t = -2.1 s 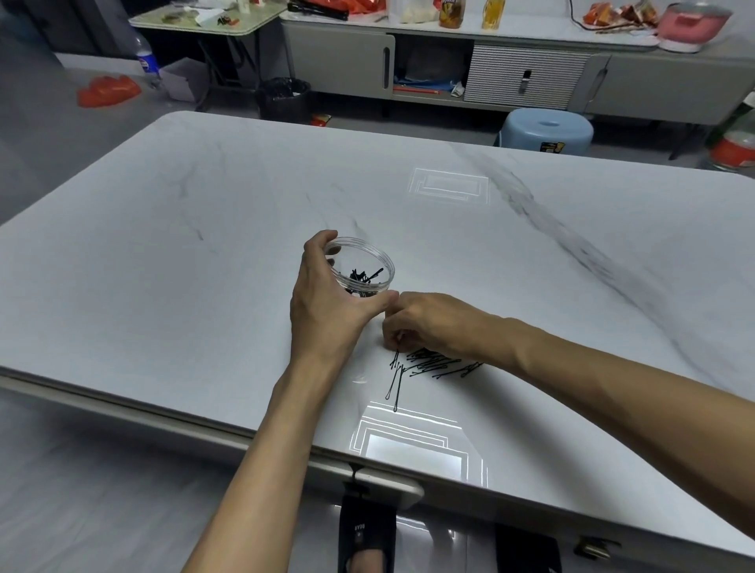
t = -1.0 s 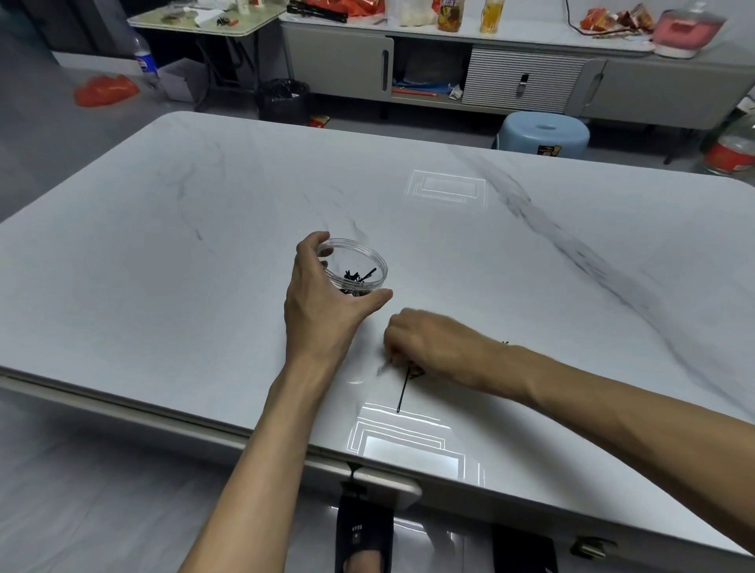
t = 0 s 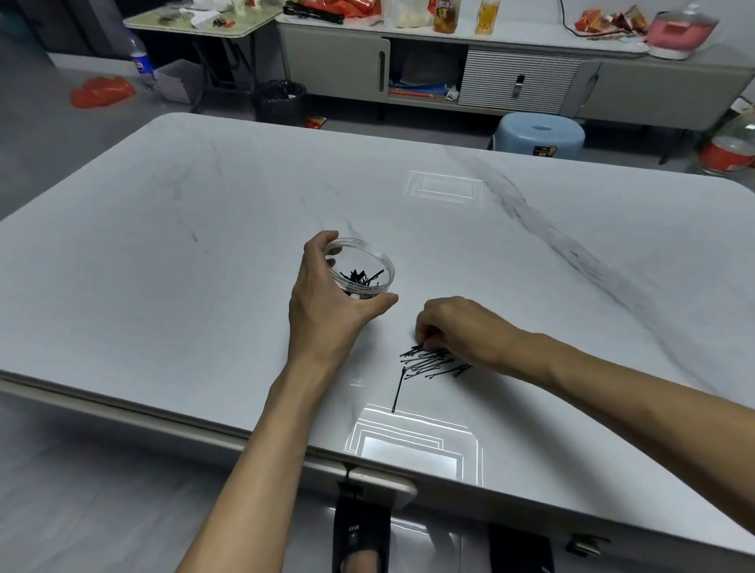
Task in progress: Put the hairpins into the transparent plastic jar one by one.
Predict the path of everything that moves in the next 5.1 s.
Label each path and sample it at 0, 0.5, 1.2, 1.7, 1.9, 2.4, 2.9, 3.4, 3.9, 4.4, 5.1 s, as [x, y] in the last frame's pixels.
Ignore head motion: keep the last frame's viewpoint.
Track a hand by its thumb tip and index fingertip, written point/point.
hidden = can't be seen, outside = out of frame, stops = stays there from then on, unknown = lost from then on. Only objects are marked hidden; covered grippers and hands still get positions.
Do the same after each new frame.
black hairpins: [415, 348] [417, 272] hidden hidden hidden hidden hidden hidden hidden hidden hidden
black hairpins: hidden [423, 348] [418, 350] [422, 332] [425, 330] [423, 259] hidden hidden hidden hidden hidden
black hairpins: [399, 390] [399, 390] [399, 390] [399, 390] [399, 390] [399, 390] [399, 390] [388, 393] [405, 334] hidden hidden
left hand: [394, 295]/[337, 233] [395, 297]/[339, 234] [400, 299]/[346, 235] [400, 300]/[347, 235] [401, 299]/[347, 235] [402, 300]/[348, 234] [396, 297]/[341, 234] [397, 297]/[342, 233] [398, 297]/[342, 233] [399, 298]/[345, 233] [407, 301]/[354, 234]
right hand: [432, 340]/[422, 342] [436, 270]/[430, 272] [431, 349]/[423, 345] [451, 325]/[439, 327] [449, 329]/[433, 330] [442, 267]/[437, 269] [421, 297]/[414, 294] [401, 376]/[397, 384] [417, 338]/[411, 333] [442, 348]/[424, 354] [397, 259]/[390, 251]

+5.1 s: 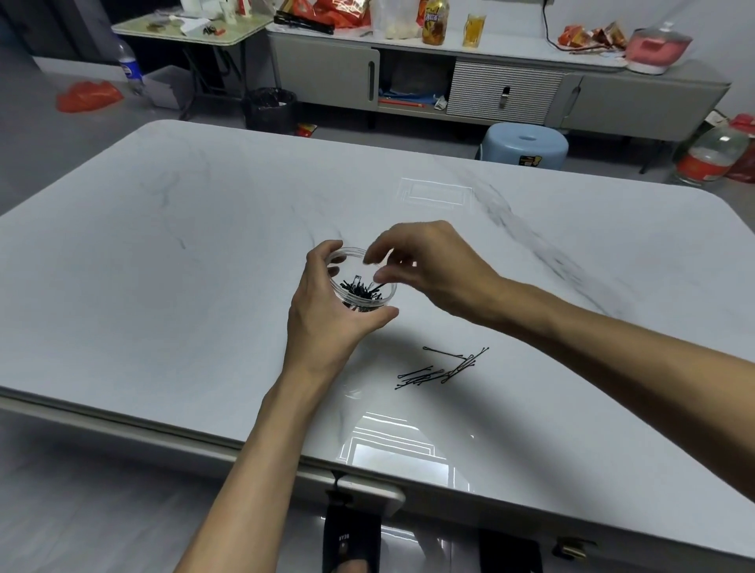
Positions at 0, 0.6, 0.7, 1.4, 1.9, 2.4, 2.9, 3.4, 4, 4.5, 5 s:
transparent plastic jar: [361, 282] [360, 282] [362, 281] [358, 281] [368, 285] [373, 284] [381, 286] [386, 288] [378, 285] [386, 288] [369, 284]
black hairpins: [414, 372] [408, 375] [407, 370] [407, 358] [374, 275] hidden hidden hidden hidden hidden hidden
black hairpins: [465, 365] [465, 365] [465, 365] [465, 365] [465, 365] [461, 368] [460, 338] hidden hidden hidden hidden
black hairpins: [445, 352] [445, 352] [445, 352] [445, 352] [445, 352] [445, 352] [445, 352] [445, 352] [432, 350] [390, 285] hidden
left hand: [394, 309]/[342, 243] [394, 307]/[342, 242] [395, 308]/[343, 243] [392, 308]/[340, 243] [402, 312]/[351, 243] [407, 315]/[358, 245] [413, 316]/[364, 246] [419, 319]/[370, 247] [410, 313]/[361, 246] [419, 317]/[369, 247] [402, 311]/[350, 246]
right hand: [384, 268]/[377, 260] [426, 355]/[419, 361] [423, 350]/[417, 356] [423, 339]/[418, 348] [388, 263]/[384, 263] [476, 366]/[472, 360] [481, 337]/[482, 343] [402, 273]/[397, 268] [464, 345]/[452, 345] [399, 275]/[399, 277] [404, 367]/[429, 365]

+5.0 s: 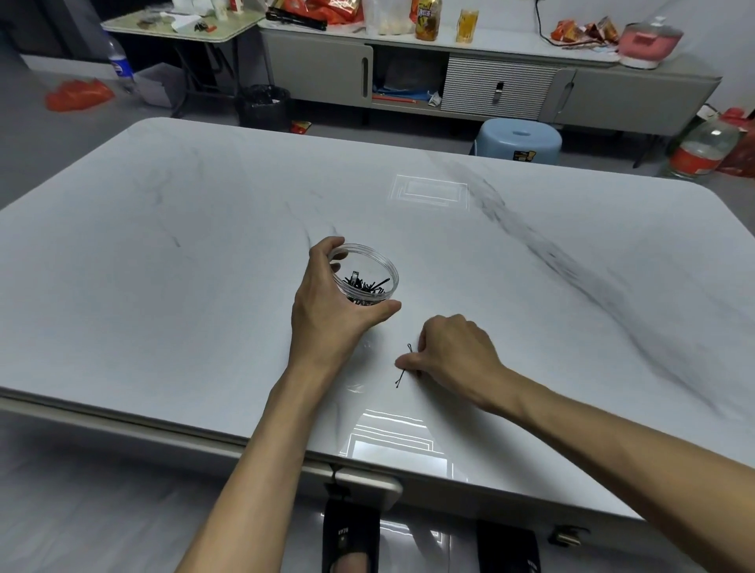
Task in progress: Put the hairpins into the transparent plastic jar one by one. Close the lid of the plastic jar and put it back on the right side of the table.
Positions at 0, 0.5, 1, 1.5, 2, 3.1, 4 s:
transparent plastic jar: [363, 278] [372, 280] [456, 286] [609, 343] [641, 367] [626, 387] [621, 376]
round clear plastic lid: hidden outside outside outside outside [745, 386] [733, 384]
black hairpins: [406, 366] [444, 333] hidden hidden hidden hidden hidden
left hand: [397, 304]/[344, 240] [405, 307]/[354, 241] [495, 320]/[447, 243] [653, 388]/[590, 301] [675, 415]/[629, 324] [650, 410]/[639, 350] [637, 435]/[637, 347]
right hand: [400, 360]/[425, 358] [471, 335]/[459, 334] [465, 270]/[461, 269] [709, 381]/[719, 347] [731, 420]/outside [667, 424]/[634, 322] [656, 406]/[624, 322]

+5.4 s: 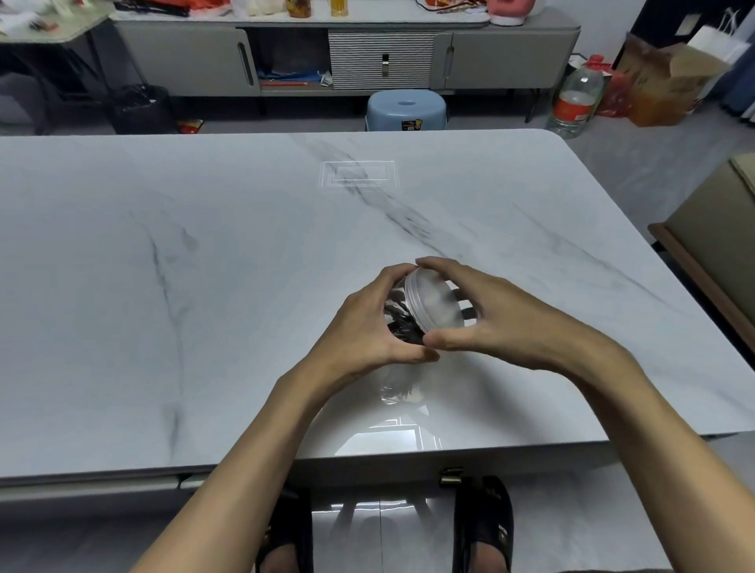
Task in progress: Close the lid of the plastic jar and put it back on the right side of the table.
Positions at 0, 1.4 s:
transparent plastic jar: [412, 312] [690, 366]
round clear plastic lid: [434, 304] [702, 350]
left hand: [435, 356]/[424, 272] [483, 398]/[457, 342]
right hand: [416, 334]/[413, 269] [680, 366]/[704, 310]

